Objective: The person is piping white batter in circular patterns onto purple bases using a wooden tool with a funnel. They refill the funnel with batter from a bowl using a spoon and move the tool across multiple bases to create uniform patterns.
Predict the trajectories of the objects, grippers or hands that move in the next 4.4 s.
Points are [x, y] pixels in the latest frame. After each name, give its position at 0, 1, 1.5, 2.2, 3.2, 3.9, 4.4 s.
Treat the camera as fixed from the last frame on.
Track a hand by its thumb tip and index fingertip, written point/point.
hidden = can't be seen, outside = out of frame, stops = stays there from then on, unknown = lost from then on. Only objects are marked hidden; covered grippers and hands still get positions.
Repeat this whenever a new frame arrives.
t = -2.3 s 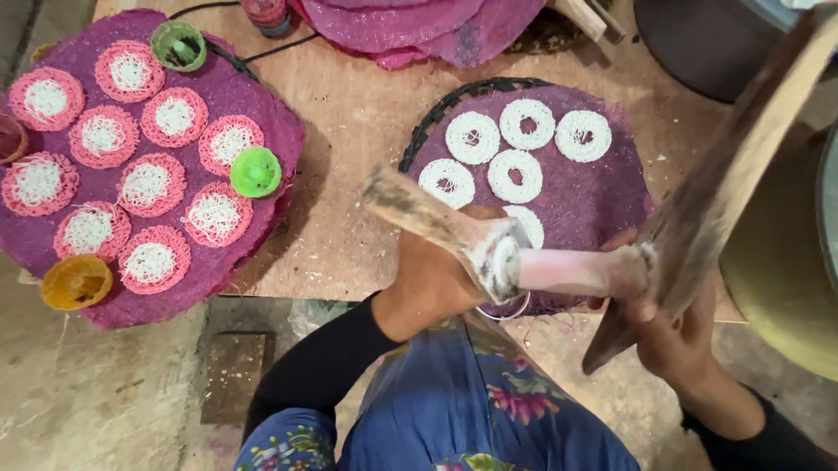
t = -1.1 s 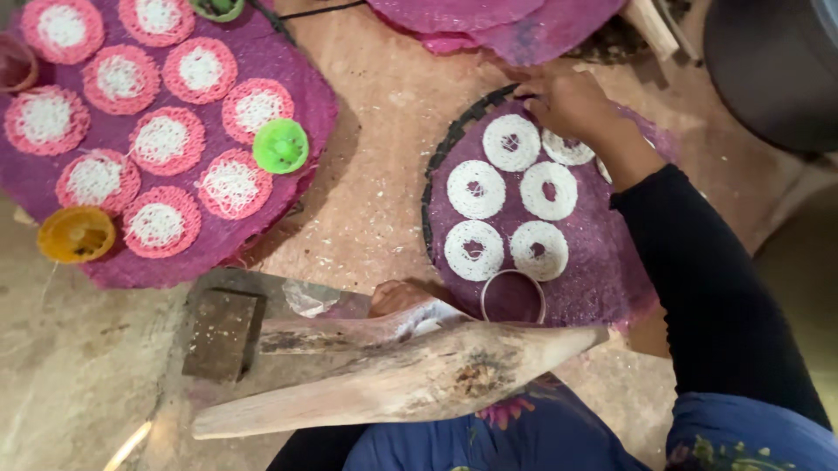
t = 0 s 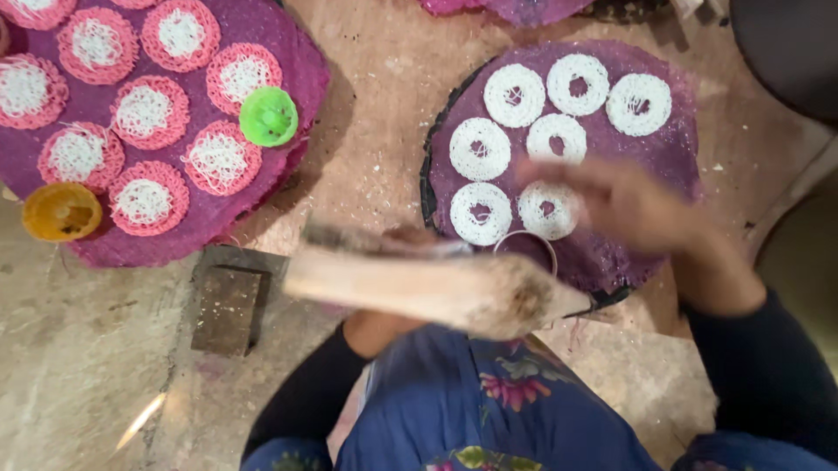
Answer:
wooden press handle with white plunger: [478, 294] [745, 244] [643, 213] [576, 214] [568, 222] [584, 223] [516, 180]
wooden press holder with brass funnel: [426, 249] [662, 219] [544, 236] [525, 244] [530, 245] [545, 252] [476, 245]
round tray with purple mesh and white batter rings: [560, 177] [563, 181] [581, 190] stops
left hand: [492, 259]/[473, 210] [444, 126]/[429, 103] [357, 74]/[479, 73] [368, 117]/[438, 124] [400, 106]/[429, 146] [385, 117]/[461, 104] [509, 226]/[489, 172]
right hand: [572, 202]/[535, 166] [689, 348]/[661, 287] [717, 313]/[646, 289] [701, 291]/[664, 278] [644, 287]/[670, 297] [648, 287]/[657, 295] [524, 261]/[518, 232]

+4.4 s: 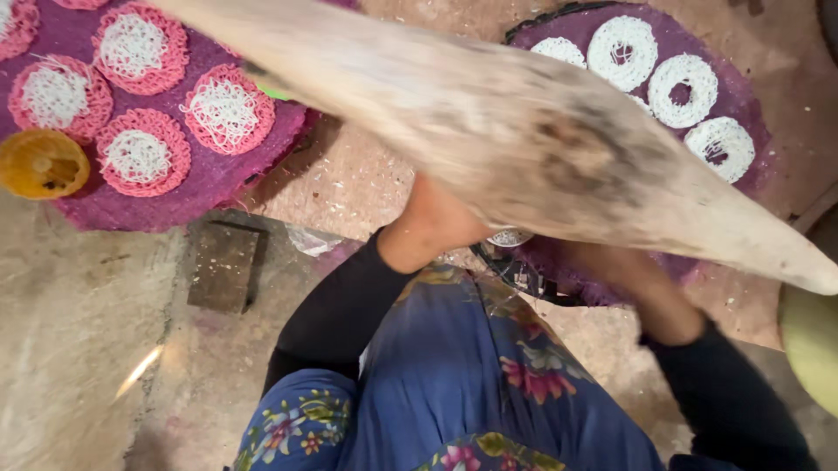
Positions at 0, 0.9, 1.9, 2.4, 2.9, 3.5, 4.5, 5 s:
wooden press handle with white plunger: [550, 150] [480, 99] [452, 93] [544, 100] outside outside outside outside
wooden press holder with brass funnel: [498, 225] [461, 177] [442, 175] [519, 172] outside outside outside [755, 254]
round tray with purple mesh and white batter rings: [615, 154] [615, 154] [615, 154] [615, 154] [615, 154] [615, 154] [583, 176] [605, 158]
thin white ring mold: [508, 229] [505, 213] [630, 222] [702, 183] [561, 209] stops
left hand: [537, 204]/[519, 141] [516, 185]/[480, 119] [506, 180]/[466, 115] [575, 188]/[552, 117] [738, 218]/[761, 155] [519, 313]/[505, 289] [460, 155]/[458, 141] [730, 50]/outside
right hand: [545, 236]/[539, 203] [514, 206]/[517, 195] [609, 256]/[676, 167] [697, 200]/[785, 158] [820, 285]/[813, 224] outside outside/[804, 252] [785, 379]/[728, 309]

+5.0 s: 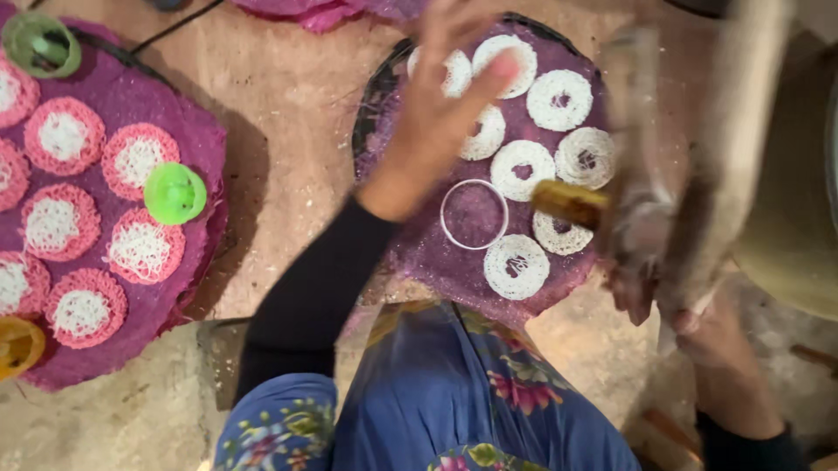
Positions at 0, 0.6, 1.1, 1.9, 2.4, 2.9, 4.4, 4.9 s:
wooden press handle with white plunger: [720, 164] [510, 190] [504, 203] [471, 205] [504, 172] [380, 188] [331, 199] [311, 207]
wooden press holder with brass funnel: [635, 216] [471, 217] [466, 230] [443, 230] [444, 190] [379, 243] [340, 253] [327, 258]
thin white ring mold: [474, 215] [474, 215] [474, 215] [474, 215] [474, 215] [472, 234] [461, 226] [408, 134]
left hand: [489, 75]/[462, 15] [324, 80]/[378, 135] [315, 114]/[358, 154] [300, 133]/[332, 170] [487, 245]/[491, 188] [422, 219]/[387, 183] [375, 224]/[325, 189] [354, 227]/[322, 197]
right hand: [695, 325]/[641, 272] [588, 238]/[566, 226] [569, 233]/[582, 245] [515, 247]/[547, 232] [590, 240]/[584, 217] [496, 271]/[477, 260] [426, 232]/[401, 175] [443, 155]/[441, 80]

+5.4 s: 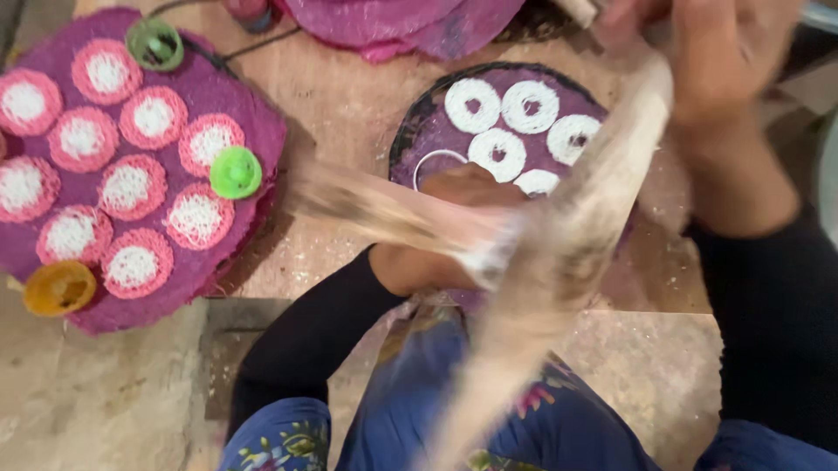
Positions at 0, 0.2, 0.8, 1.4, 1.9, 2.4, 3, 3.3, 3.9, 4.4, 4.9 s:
wooden press handle with white plunger: [557, 262] [621, 167] outside [457, 66] [443, 125] [469, 117] [517, 76] [564, 3] outside outside outside
wooden press holder with brass funnel: [484, 249] [547, 230] [519, 236] [494, 233] [533, 226] [556, 216] [566, 208] [611, 116] [575, 81] [470, 50] outside
flat batter spoon: hidden hidden outside outside outside outside outside outside [725, 105] [599, 152] [545, 172]
left hand: [488, 217]/[518, 204] [518, 196]/[524, 186] [538, 282]/[548, 226] [411, 189]/[437, 164] [418, 182]/[430, 162] [450, 174]/[448, 151] [540, 156]/[514, 124] [599, 69]/[551, 29] [594, 46]/[589, 27] [474, 21]/[437, 27] [468, 13]/[450, 6]
right hand: [612, 71]/[597, 63] [624, 86]/[648, 40] [584, 197]/[591, 162] outside outside outside outside outside [796, 142]/[796, 102] [679, 221]/[679, 191] [612, 202]/[609, 183]

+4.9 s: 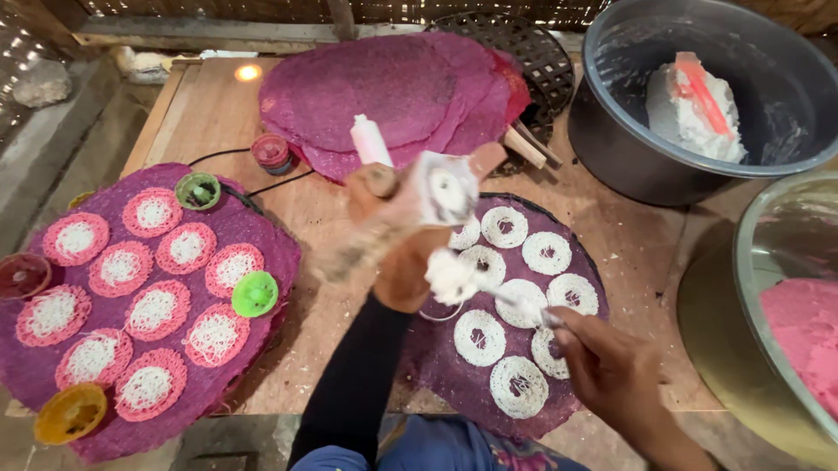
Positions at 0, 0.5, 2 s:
wooden press handle with white plunger: [376, 170] [454, 273] [541, 319]
wooden press holder with brass funnel: [439, 192] [300, 247] [484, 358]
flat batter spoon: [513, 302] [708, 161] hidden
left hand: [436, 203]/[424, 197] [354, 278]/[356, 242] [493, 390]/[484, 359]
right hand: [574, 324]/[568, 308] [652, 156]/[669, 136] [555, 430]/[521, 355]

